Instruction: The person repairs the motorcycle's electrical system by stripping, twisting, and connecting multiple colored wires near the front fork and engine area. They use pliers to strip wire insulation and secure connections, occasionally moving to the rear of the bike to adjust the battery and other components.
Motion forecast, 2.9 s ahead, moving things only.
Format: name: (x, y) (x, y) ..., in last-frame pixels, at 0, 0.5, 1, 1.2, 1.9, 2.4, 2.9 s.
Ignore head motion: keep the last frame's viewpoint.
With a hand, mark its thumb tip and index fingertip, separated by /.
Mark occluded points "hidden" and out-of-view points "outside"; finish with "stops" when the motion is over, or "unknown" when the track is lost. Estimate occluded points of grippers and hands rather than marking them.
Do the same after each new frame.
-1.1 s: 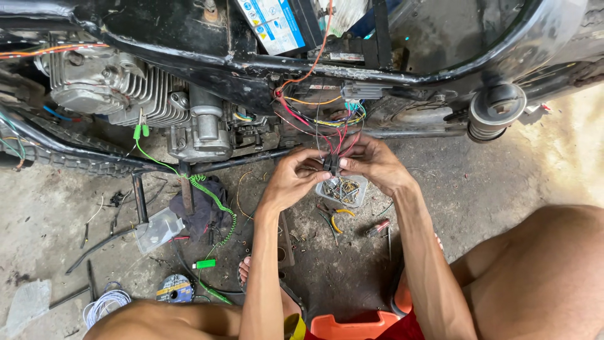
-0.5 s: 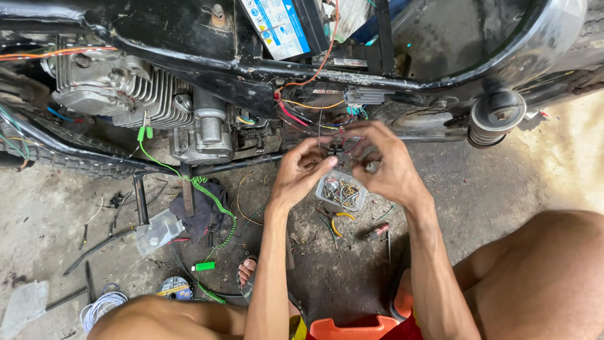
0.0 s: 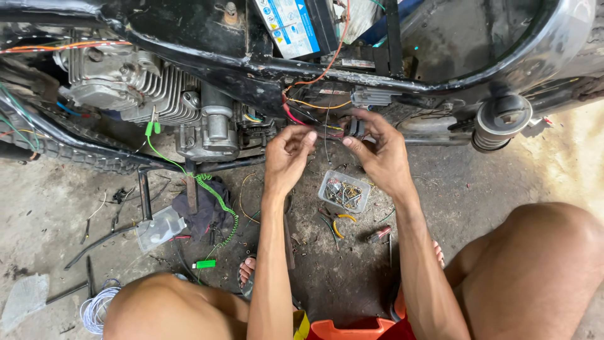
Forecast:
black relay with attached wires: (355, 127) (341, 122) (327, 121) (329, 119) (324, 106) (320, 93) (309, 128)
black zip tie: (326, 135) (324, 131) (340, 134) (343, 133) (350, 127) (338, 122) (350, 135)
left hand: (318, 134)/(315, 129) (330, 135)/(323, 117) (314, 140)/(312, 112) (327, 146)/(317, 112) (332, 117)/(315, 100) (332, 101)/(314, 88) (326, 125)/(311, 102)
right hand: (344, 139)/(350, 112) (332, 133)/(349, 109) (321, 131)/(335, 107) (322, 129)/(336, 106) (345, 122)/(339, 110) (338, 124)/(338, 132) (349, 130)/(346, 138)

